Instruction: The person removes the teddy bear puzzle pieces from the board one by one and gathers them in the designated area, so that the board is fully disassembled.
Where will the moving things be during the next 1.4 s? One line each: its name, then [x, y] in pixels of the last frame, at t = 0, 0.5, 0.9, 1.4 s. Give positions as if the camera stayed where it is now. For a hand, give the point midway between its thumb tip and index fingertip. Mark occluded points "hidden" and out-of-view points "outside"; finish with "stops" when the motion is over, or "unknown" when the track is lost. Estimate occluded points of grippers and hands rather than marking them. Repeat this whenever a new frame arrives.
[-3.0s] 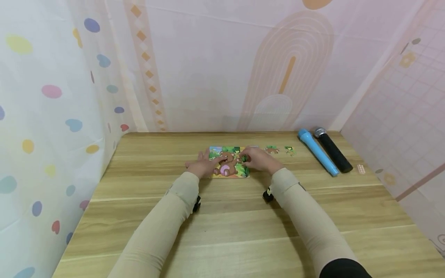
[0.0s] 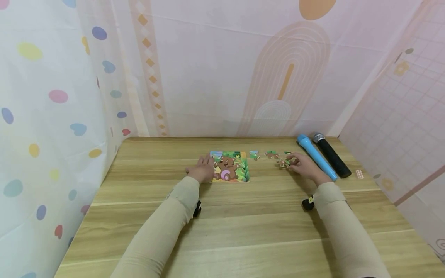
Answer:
green and brown puzzle piece: [286, 163] [293, 166] stops
right hand: [277, 162] [285, 166] [287, 168] [284, 161]

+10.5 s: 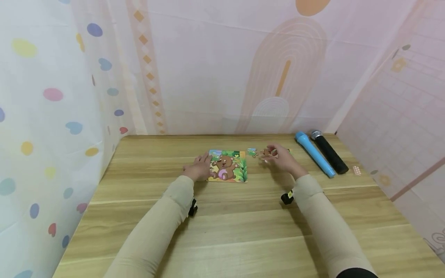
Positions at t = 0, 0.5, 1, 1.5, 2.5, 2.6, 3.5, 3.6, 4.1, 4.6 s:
brown bear face puzzle piece: [266, 155] [274, 162] stops
right hand: [256, 151] [264, 160] [265, 162] [266, 161] [219, 162] [215, 164] [209, 166] [209, 166] [209, 163] [210, 162]

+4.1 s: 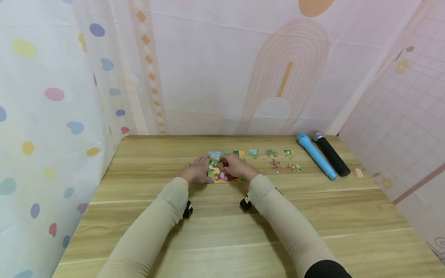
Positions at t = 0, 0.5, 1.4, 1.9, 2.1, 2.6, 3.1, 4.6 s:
green, yellow and brown puzzle piece: [216, 164] [216, 163] [220, 162] [227, 162] [230, 162] [238, 162] [247, 161] [259, 165]
right hand: [209, 164] [210, 162] [215, 160] [220, 160] [222, 161] [229, 161] [236, 160] [249, 164]

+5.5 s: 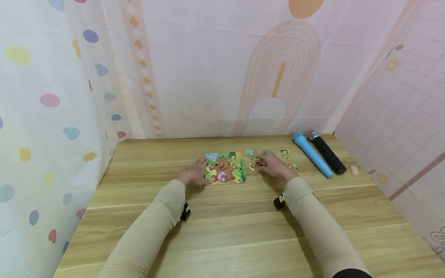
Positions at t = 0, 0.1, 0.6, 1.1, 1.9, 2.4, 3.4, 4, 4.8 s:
left hand: [201, 168] [201, 169] [201, 174] [201, 176] [201, 176] [201, 176] [201, 176] [206, 175] [205, 178]
right hand: [245, 162] [242, 163] [229, 176] [230, 175] [230, 175] stops

